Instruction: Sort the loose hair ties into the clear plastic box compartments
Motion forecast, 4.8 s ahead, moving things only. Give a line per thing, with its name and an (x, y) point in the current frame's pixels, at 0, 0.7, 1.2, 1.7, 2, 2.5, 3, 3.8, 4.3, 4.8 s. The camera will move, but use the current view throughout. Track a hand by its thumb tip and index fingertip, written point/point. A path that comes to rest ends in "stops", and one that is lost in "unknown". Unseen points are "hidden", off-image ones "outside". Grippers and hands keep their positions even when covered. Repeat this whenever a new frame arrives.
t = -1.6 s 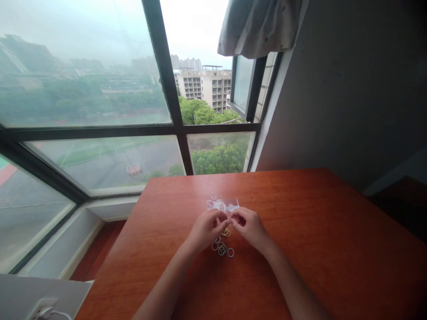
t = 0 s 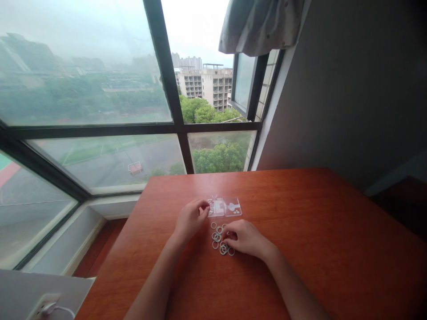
pale blue hair tie: (223, 250) (224, 241) (225, 219) (224, 216) hidden hidden hidden hidden hidden hidden
pale blue hair tie: (219, 229) (219, 229) (219, 229) (219, 229) (219, 229) (219, 230) (220, 230) (220, 214) hidden hidden
left hand: (207, 209)/(210, 209) (208, 209)/(210, 210) (222, 218)/(223, 219) (221, 218)/(223, 219) (208, 206)/(208, 208) (207, 206)/(208, 207) (208, 208)/(209, 208) (217, 215)/(218, 218) (209, 208)/(210, 209) (207, 207)/(208, 209)
right hand: (227, 241)/(224, 241) (230, 237)/(227, 240) (229, 223)/(229, 225) (229, 219)/(229, 221) (227, 226)/(224, 226) (222, 231)/(221, 228) (224, 230)/(222, 230) (227, 221)/(226, 215) (223, 233)/(223, 230) (219, 247)/(219, 239)

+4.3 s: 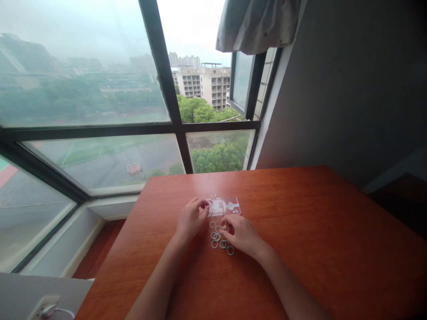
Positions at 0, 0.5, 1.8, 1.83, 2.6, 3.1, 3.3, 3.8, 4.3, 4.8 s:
yellow hair tie: (226, 228) (226, 228) (226, 228) (226, 228) (226, 228) (226, 229) (226, 229) (227, 217) (216, 212) hidden
left hand: (208, 207)/(210, 209) (206, 207)/(208, 208) (208, 207)/(210, 209) (207, 208)/(209, 209) (207, 209)/(209, 210) (207, 209)/(210, 210) (207, 210)/(210, 210) (225, 219)/(226, 220) (215, 212)/(217, 213) (211, 209)/(213, 210)
right hand: (222, 232)/(223, 229) (218, 246)/(218, 239) (228, 216)/(229, 220) (228, 216)/(229, 221) (229, 227)/(229, 226) (229, 230)/(228, 232) (230, 230)/(229, 232) (230, 216)/(231, 219) (231, 219)/(230, 221) (229, 227)/(230, 227)

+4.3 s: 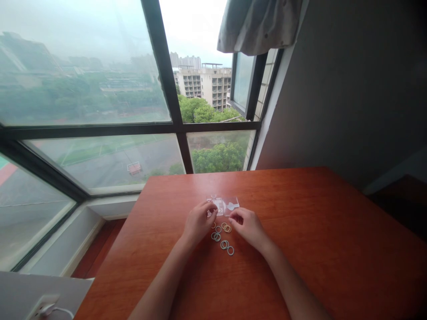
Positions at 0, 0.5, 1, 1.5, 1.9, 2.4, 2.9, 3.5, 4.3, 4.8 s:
yellow hair tie: (227, 228) (227, 228) (227, 228) (226, 228) (227, 228) (227, 227) (228, 227) (227, 218) hidden hidden
left hand: (215, 212)/(217, 213) (212, 209)/(214, 210) (214, 215)/(216, 217) (211, 202)/(212, 203) (214, 201)/(214, 202) (214, 198)/(214, 199) (213, 198)/(212, 197) (218, 208)/(220, 208) (211, 202)/(213, 203) (212, 201)/(213, 201)
right hand: (231, 219)/(230, 221) (229, 227)/(230, 227) (229, 227)/(230, 228) (230, 229)/(230, 229) (230, 228)/(231, 229) (230, 228)/(231, 229) (230, 228)/(230, 229) (231, 219)/(230, 221) (232, 225)/(231, 227) (233, 230)/(232, 232)

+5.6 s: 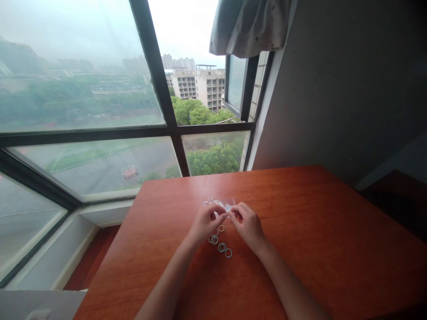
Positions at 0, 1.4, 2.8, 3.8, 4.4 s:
pale yellow hair tie: (221, 228) (222, 227) (223, 217) hidden hidden
left hand: (227, 216)/(226, 217) (207, 205)/(209, 206) (210, 203)/(210, 204) (206, 214)/(207, 216) (207, 227)/(207, 230)
right hand: (231, 213)/(232, 216) (224, 227)/(226, 228) (227, 218)/(226, 221) (219, 229)/(218, 228) (224, 224)/(222, 225)

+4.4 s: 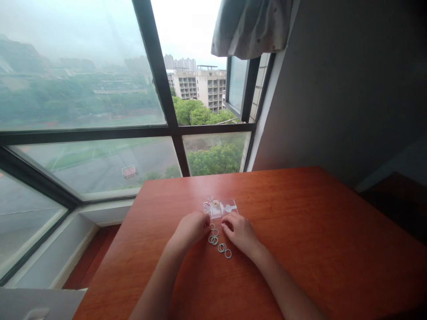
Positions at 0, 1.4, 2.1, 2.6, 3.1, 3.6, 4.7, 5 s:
pale hair tie: (216, 232) (216, 232) (220, 226) (220, 219) (215, 208) hidden hidden hidden
left hand: (207, 228)/(206, 230) (207, 212)/(205, 217) (207, 209)/(205, 214) (212, 213)/(214, 215) (212, 208)/(214, 209) (208, 205)/(209, 204) stops
right hand: (224, 224)/(222, 226) (230, 219)/(228, 216) (222, 225)/(221, 228) (224, 221)/(221, 222) (227, 219)/(224, 219) (227, 228)/(223, 229) (221, 243)/(220, 240) (222, 243)/(220, 241)

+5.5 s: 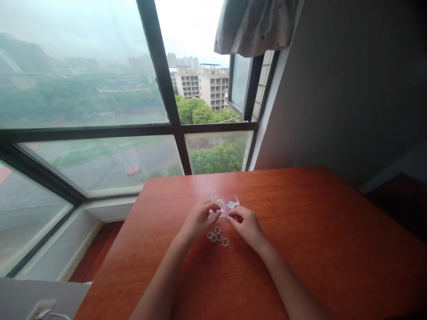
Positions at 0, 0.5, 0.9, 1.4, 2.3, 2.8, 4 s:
pale blue hair tie: (218, 230) (218, 230) (218, 230) (218, 230) (227, 215) (222, 213) hidden
left hand: (219, 212)/(220, 213) (217, 209)/(218, 211) (214, 209)/(216, 209) (207, 206)/(210, 207) (225, 218)/(227, 219) (221, 214)/(222, 216) (206, 206)/(208, 208)
right hand: (227, 217)/(228, 220) (229, 214)/(229, 213) (229, 218)/(227, 219) (220, 229)/(221, 228) (230, 215)/(230, 217) (229, 215)/(230, 218) (226, 243)/(225, 240)

